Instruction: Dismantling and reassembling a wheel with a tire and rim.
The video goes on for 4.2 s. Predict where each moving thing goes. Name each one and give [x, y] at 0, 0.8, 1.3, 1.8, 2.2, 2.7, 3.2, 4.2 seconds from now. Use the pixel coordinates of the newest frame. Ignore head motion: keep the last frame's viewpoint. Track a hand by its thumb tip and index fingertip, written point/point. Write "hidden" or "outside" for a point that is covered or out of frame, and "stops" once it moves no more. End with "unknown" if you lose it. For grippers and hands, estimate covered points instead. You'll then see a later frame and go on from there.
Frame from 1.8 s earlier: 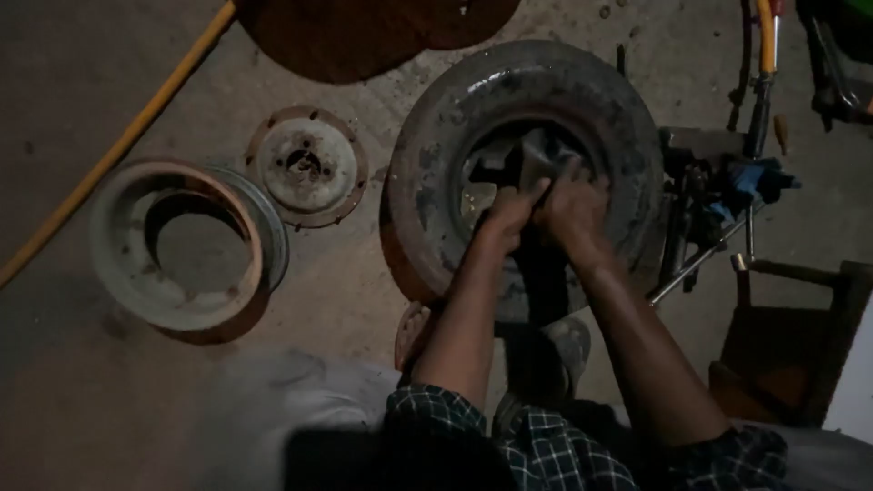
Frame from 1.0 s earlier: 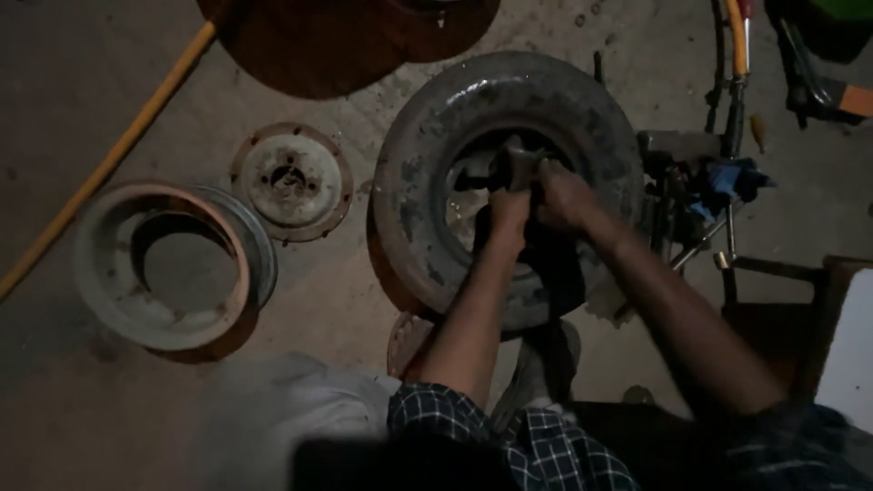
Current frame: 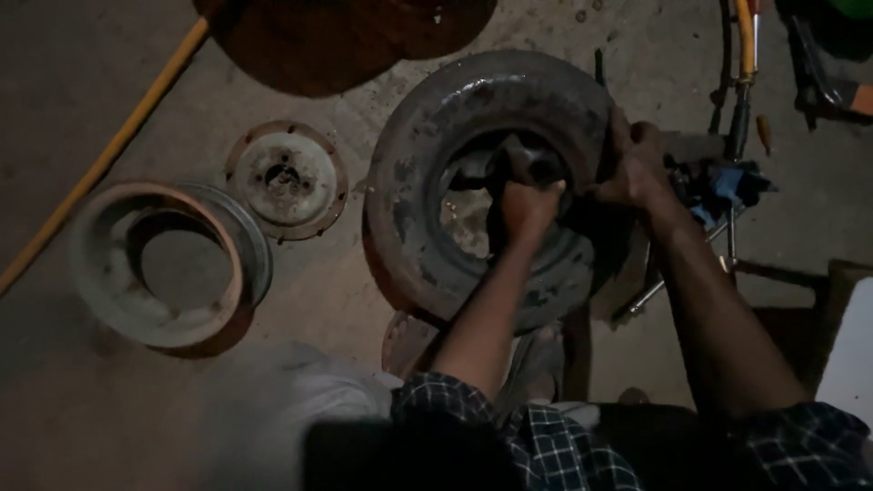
left hand: [566, 185]/[527, 191] [557, 188]/[545, 183] [556, 175]/[510, 186] [566, 176]/[529, 176] [552, 165]/[516, 180] [559, 174]/[526, 175] [558, 168]/[515, 172] [549, 129]/[533, 143]
right hand: [594, 190]/[620, 110] [566, 191]/[620, 111] [582, 165]/[627, 101] [585, 166]/[633, 105] [579, 169]/[630, 104] [576, 168]/[629, 102] [577, 168]/[629, 99] [565, 124]/[605, 83]

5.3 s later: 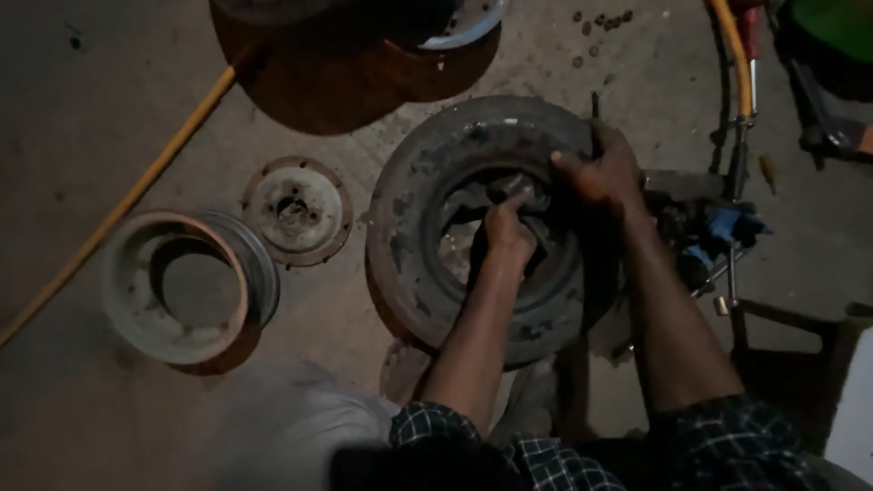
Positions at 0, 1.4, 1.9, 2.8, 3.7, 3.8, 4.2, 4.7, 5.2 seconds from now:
black rubber tire: [494, 229] [494, 235] [495, 237] [499, 226] [521, 236] [522, 241] [528, 238] [522, 234] [520, 231]
black rubber inner tube: [502, 194] [505, 201] [506, 201] [502, 191] [523, 197] [524, 202] [526, 200] stops
left hand: [522, 192]/[524, 187] [542, 222]/[520, 213] [551, 228]/[539, 221] [545, 258]/[543, 256] [452, 182]/[437, 107] [452, 184]/[440, 103] [458, 187]/[446, 109] [457, 177]/[430, 106] [455, 172]/[432, 105]
right hand: [551, 161]/[594, 123] [561, 171]/[596, 131] [557, 169]/[593, 128] [563, 167]/[599, 123] [493, 201]/[482, 199] [495, 204]/[486, 198] [487, 197]/[479, 192] [474, 212]/[465, 196] [465, 227]/[449, 231]

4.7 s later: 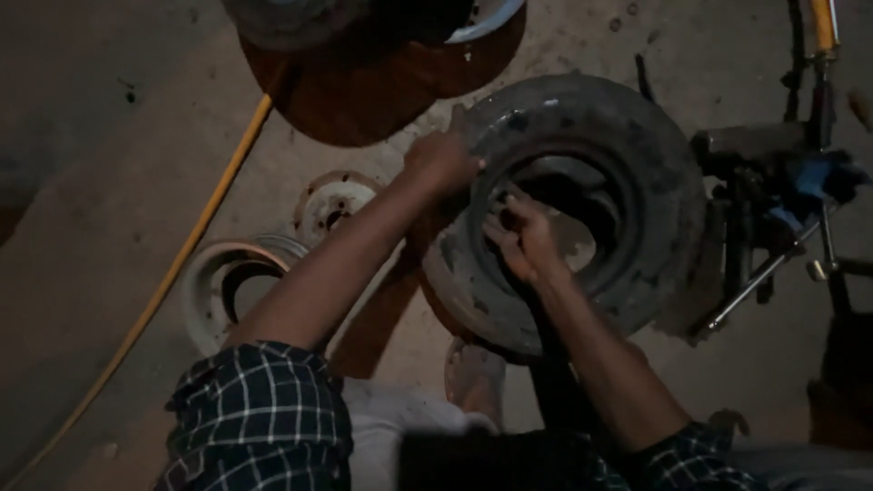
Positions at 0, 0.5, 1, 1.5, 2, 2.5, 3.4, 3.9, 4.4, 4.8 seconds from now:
black rubber tire: [562, 213] [560, 210] [558, 231] [566, 218] [569, 239] [527, 219] [524, 206] [525, 209] [548, 202] [548, 202]
black rubber inner tube: [559, 173] [557, 174] [557, 186] [565, 177] [572, 195] [544, 177] [545, 167] [541, 167] [553, 158] [553, 155]
left hand: [487, 165]/[453, 101] [485, 161]/[456, 101] [483, 180]/[450, 112] [495, 155]/[480, 89] [497, 180]/[489, 103] [564, 188]/[561, 211] [574, 166]/[574, 189] [604, 169]/[600, 171] [480, 106]/[448, 64] [492, 162]/[481, 91]
right hand: [508, 198]/[500, 183] [502, 214]/[488, 220] [484, 230]/[477, 235] [531, 184]/[518, 187] [511, 188]/[498, 189] [620, 112]/[654, 91] [597, 121]/[624, 86] [600, 123]/[619, 84] [540, 165]/[535, 166] [568, 151]/[559, 141]

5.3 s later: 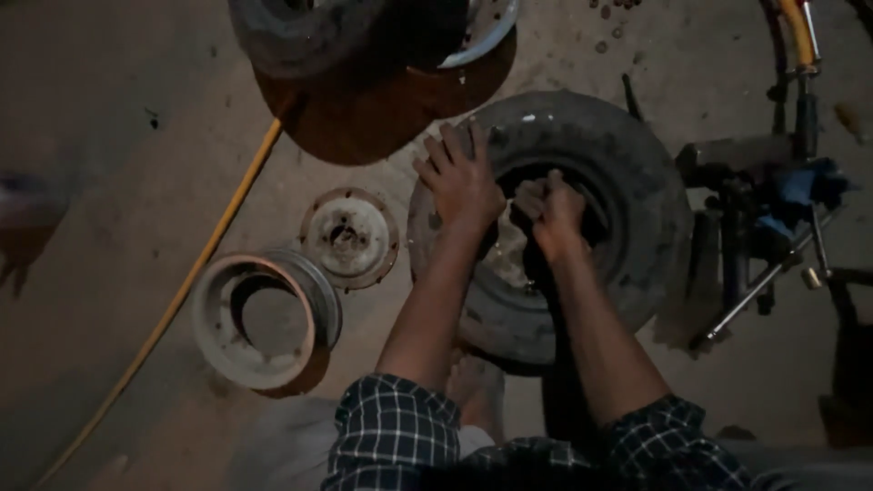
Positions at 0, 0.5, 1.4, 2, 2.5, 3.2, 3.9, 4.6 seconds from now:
black rubber tire: [548, 226] [520, 233] [521, 234] [521, 222] [526, 204] [518, 204] [528, 237] [520, 244]
left hand: [489, 183]/[471, 119] [502, 170]/[506, 107] [513, 139]/[525, 95] [544, 183]/[534, 147] [595, 351]/[561, 250] [578, 330]/[560, 278] [478, 223]/[428, 148] [484, 203]/[460, 133]
right hand: [552, 170]/[546, 167] [552, 199]/[596, 126] [564, 184]/[608, 123] [609, 264]/[564, 239] [605, 264]/[570, 242] [595, 251]/[574, 236] [560, 215]/[561, 136] [538, 188]/[551, 127]

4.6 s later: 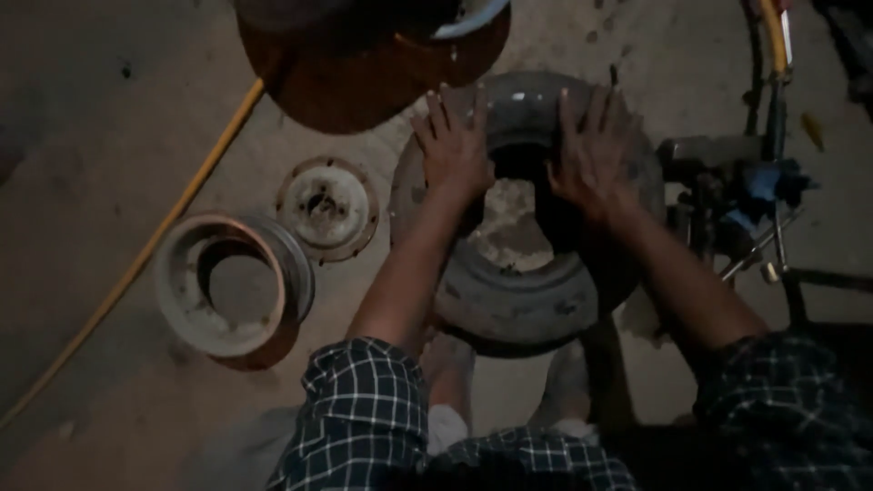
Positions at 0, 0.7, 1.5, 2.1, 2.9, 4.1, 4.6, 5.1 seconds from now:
black rubber tire: [527, 210] [522, 218] [522, 215] [533, 195] [530, 191] [540, 161] stops
left hand: [493, 167]/[477, 91] [476, 138]/[481, 96] [481, 143]/[487, 90] [487, 187]/[501, 154] [455, 314]/[487, 248] [519, 241]/[513, 233] [522, 242]/[526, 228] [519, 245]/[526, 227]
right hand: [549, 156]/[570, 94] [576, 141]/[574, 98] [570, 164]/[588, 113] [557, 209]/[540, 169] [575, 294]/[540, 252] [846, 113]/outside [807, 122]/[818, 123] [773, 148]/[793, 149]

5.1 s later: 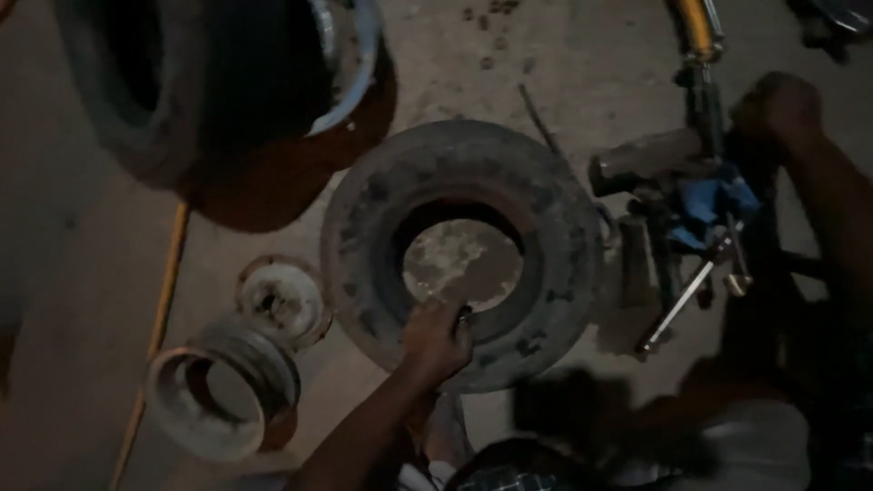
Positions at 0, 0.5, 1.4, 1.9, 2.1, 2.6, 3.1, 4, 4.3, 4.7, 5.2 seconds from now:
small yellow-handled valve tool: hidden hidden hidden [485, 243] [470, 264] [452, 292] [450, 294] [451, 293] [450, 301] [444, 299] hidden
left hand: [461, 324]/[465, 303] [454, 313]/[454, 284] [445, 301]/[440, 274] [444, 297]/[440, 278] [446, 299]/[444, 286] [444, 301]/[445, 284] stops

